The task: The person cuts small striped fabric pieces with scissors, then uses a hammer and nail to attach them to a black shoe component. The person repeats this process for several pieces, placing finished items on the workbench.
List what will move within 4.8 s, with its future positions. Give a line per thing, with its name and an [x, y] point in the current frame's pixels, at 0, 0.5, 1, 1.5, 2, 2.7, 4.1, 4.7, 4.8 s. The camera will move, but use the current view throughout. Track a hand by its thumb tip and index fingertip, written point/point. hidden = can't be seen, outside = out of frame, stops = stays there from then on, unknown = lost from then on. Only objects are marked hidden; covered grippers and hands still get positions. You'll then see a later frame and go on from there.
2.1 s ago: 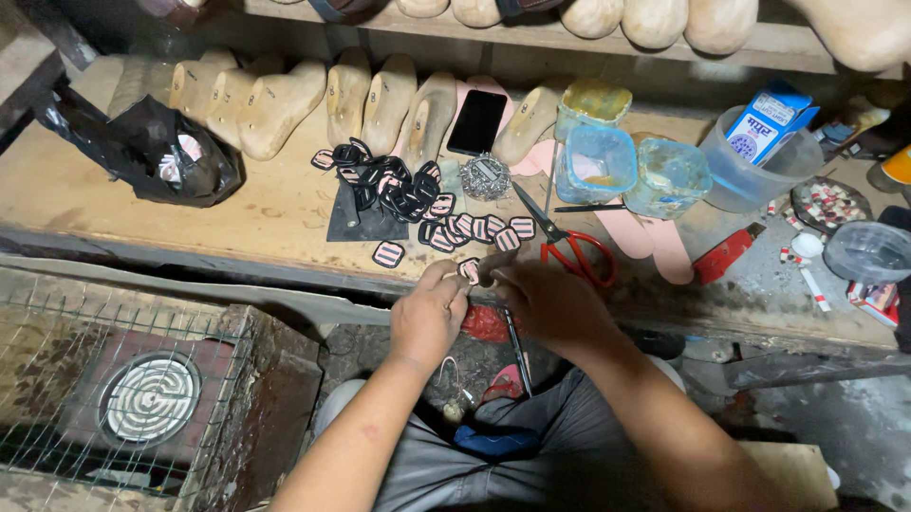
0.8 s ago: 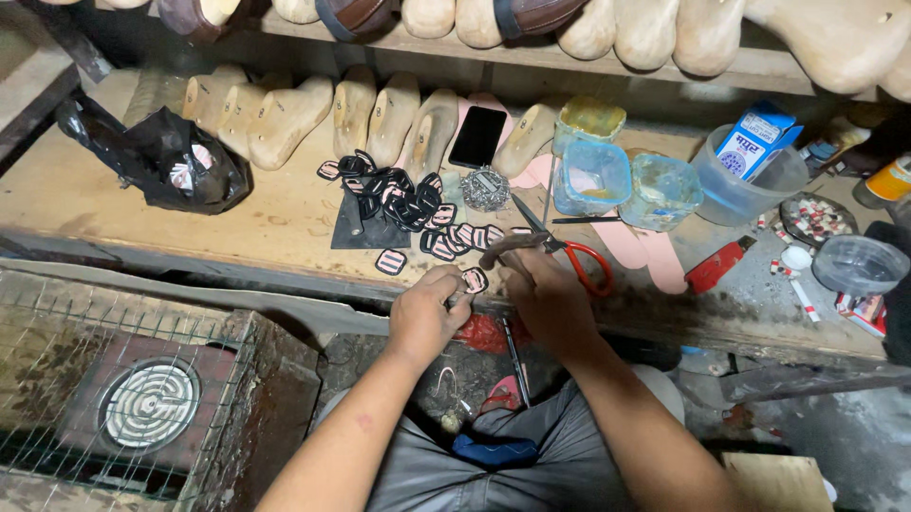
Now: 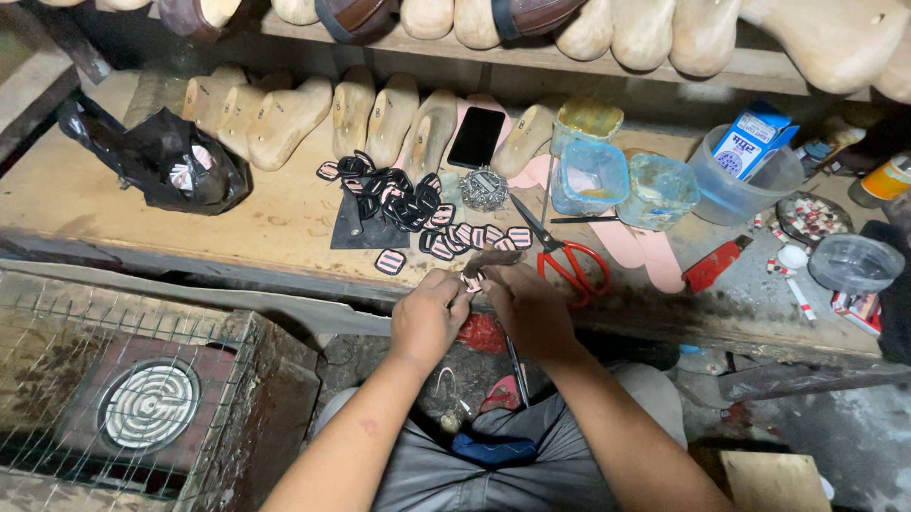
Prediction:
dark metal cobbler's hammer: [492, 263] [539, 290] [503, 321] [499, 340] [537, 273] [494, 273] [547, 265] stops
black buckle with pink striped fabric: [473, 282] [467, 274] [480, 294] [485, 304] [473, 277] [470, 278] [452, 281] [412, 296] [402, 286]
left hand: [466, 295]/[462, 290] [450, 276]/[454, 271] [465, 303]/[472, 288] [472, 313]/[482, 299] [460, 296]/[463, 284] [464, 298]/[464, 295] [434, 287]/[437, 274] [404, 300]/[402, 290] [394, 291]/[391, 280]
right hand: [489, 286]/[487, 271] [539, 294]/[552, 269] [499, 340]/[504, 327] [490, 347]/[493, 339] [524, 295]/[538, 278] [500, 289]/[492, 277] [550, 282]/[554, 251] stops

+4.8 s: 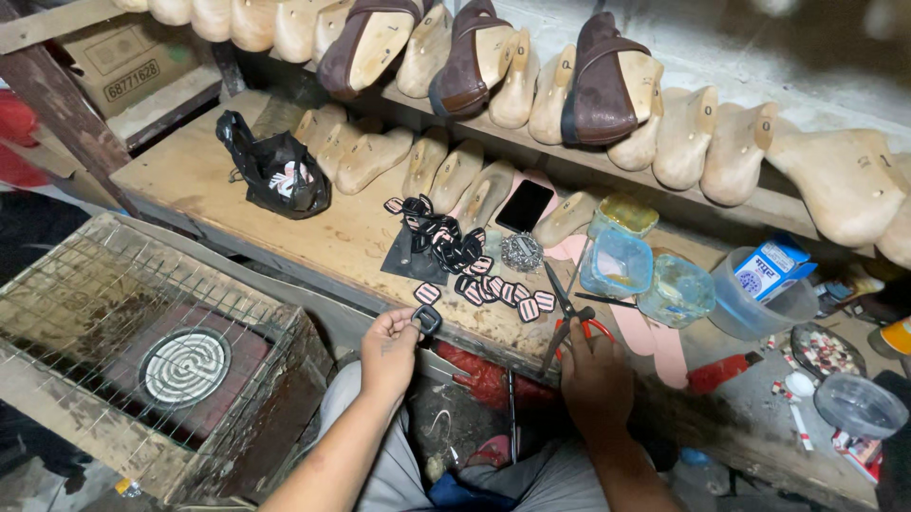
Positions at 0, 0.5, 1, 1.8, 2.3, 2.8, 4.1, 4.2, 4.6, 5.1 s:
dark metal cobbler's hammer: [561, 337] [560, 336] [568, 326] [634, 351] [655, 374] stops
black buckle with pink striped fabric: [426, 319] [416, 230] hidden hidden hidden hidden hidden hidden hidden hidden
black buckle with pink striped fabric: [427, 293] [427, 293] [427, 292] [451, 303] [455, 336] [466, 330] [482, 313] stops
red-handled scissors: [571, 314] [571, 314] [571, 314] [571, 314] [561, 319] [545, 348] [515, 394] [514, 390] [511, 398] [505, 411]
left hand: [417, 321]/[417, 311] [417, 230]/[411, 221] [430, 308]/[423, 295] [433, 303]/[447, 303] [454, 334]/[457, 318] [453, 326]/[461, 322] [464, 314]/[471, 303] [460, 313]/[469, 303] [461, 313]/[469, 302] [458, 316]/[465, 308]
right hand: [564, 351]/[575, 321] [570, 359]/[580, 328] [564, 357]/[574, 323] [633, 364]/[636, 347] [563, 356]/[582, 360] [537, 381]/[530, 366] [548, 429]/[491, 428] [557, 427]/[496, 444] [537, 433]/[493, 426] [503, 445]/[491, 437]

